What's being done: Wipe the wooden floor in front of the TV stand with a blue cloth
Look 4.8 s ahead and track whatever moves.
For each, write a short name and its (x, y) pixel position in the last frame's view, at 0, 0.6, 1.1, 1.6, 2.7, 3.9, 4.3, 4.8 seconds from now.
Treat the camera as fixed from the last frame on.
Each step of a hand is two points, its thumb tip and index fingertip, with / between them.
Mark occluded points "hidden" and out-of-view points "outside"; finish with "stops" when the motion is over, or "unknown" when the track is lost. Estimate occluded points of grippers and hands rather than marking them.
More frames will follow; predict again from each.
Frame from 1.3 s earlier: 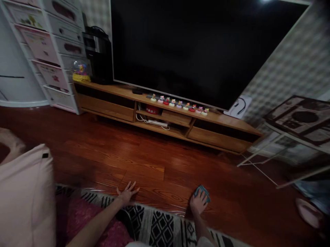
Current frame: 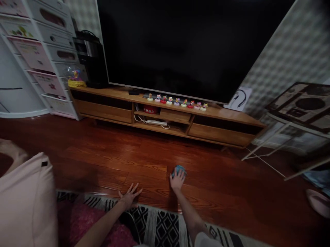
blue cloth: (179, 173) (192, 175) (174, 188) (191, 184) (157, 197) (184, 187) (159, 191) (164, 199)
left hand: (133, 210)/(143, 189) (136, 211)/(143, 190) (135, 210)/(142, 190) (130, 212)/(139, 193) stops
right hand: (171, 175)/(175, 169) (190, 181)/(190, 173) (166, 195)/(170, 188) (185, 188)/(186, 179) (151, 207)/(150, 195) (179, 190)/(180, 182) (152, 200)/(152, 188) (159, 209)/(158, 195)

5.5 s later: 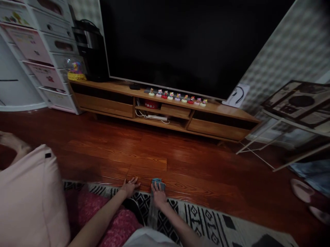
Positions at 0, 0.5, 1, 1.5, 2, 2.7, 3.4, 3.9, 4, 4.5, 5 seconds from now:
blue cloth: (158, 185) (158, 175) (161, 172) (162, 187) (197, 181) (147, 158) (126, 156) (94, 143) (91, 142) (145, 136) (107, 130)
left hand: (133, 195)/(141, 185) (133, 194)/(141, 185) (133, 195)/(141, 185) (133, 194)/(141, 185) (133, 194)/(141, 185) (128, 173)/(130, 164) (132, 165)/(131, 153) (101, 145)/(96, 140) (98, 142)/(92, 139) (147, 139)/(148, 135) (111, 133)/(110, 129)
right hand: (153, 196)/(150, 184) (153, 182)/(152, 173) (157, 179)/(157, 170) (157, 197)/(156, 185) (190, 180)/(195, 174) (142, 162)/(145, 155) (142, 157)/(143, 151) stops

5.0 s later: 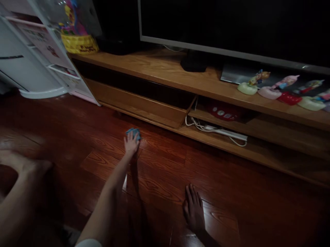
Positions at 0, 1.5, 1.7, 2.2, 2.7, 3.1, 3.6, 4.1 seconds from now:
blue cloth: (133, 135) (136, 189) (161, 204) (115, 186) (128, 180) (124, 188) (112, 180) (159, 200)
left hand: (138, 140)/(137, 133) (142, 202)/(141, 186) (162, 221)/(167, 203) (122, 197)/(120, 182) (130, 194)/(133, 179) (128, 201)/(129, 185) (117, 191)/(117, 177) (160, 219)/(164, 203)

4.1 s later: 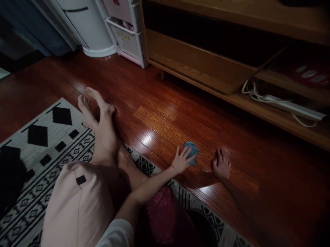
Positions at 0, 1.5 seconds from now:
blue cloth: (191, 153) (139, 121)
left hand: (190, 165)/(196, 156) (145, 127)/(143, 119)

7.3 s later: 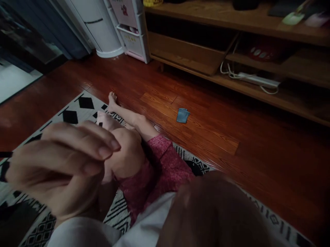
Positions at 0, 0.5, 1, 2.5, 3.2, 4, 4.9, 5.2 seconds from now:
blue cloth: (183, 115) (183, 115) (183, 115) (184, 117) (180, 116) (193, 110) (167, 128) (202, 119)
white tissue: hidden hidden (189, 104) (115, 118) (112, 122) stops

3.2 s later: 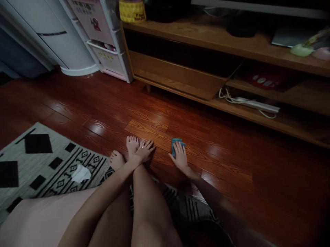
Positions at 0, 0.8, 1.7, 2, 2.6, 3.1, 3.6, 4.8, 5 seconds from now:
blue cloth: (178, 148) (192, 138) (164, 164) (203, 148) (182, 161) (165, 159) (181, 140) (174, 131) (170, 146)
right hand: (170, 154)/(173, 144) (184, 140)/(187, 133) (164, 178)/(158, 169) (195, 152)/(198, 144) (181, 173)/(176, 164) (165, 172)/(160, 161) (172, 147)/(176, 138) (168, 137)/(169, 127) (168, 158)/(164, 147)

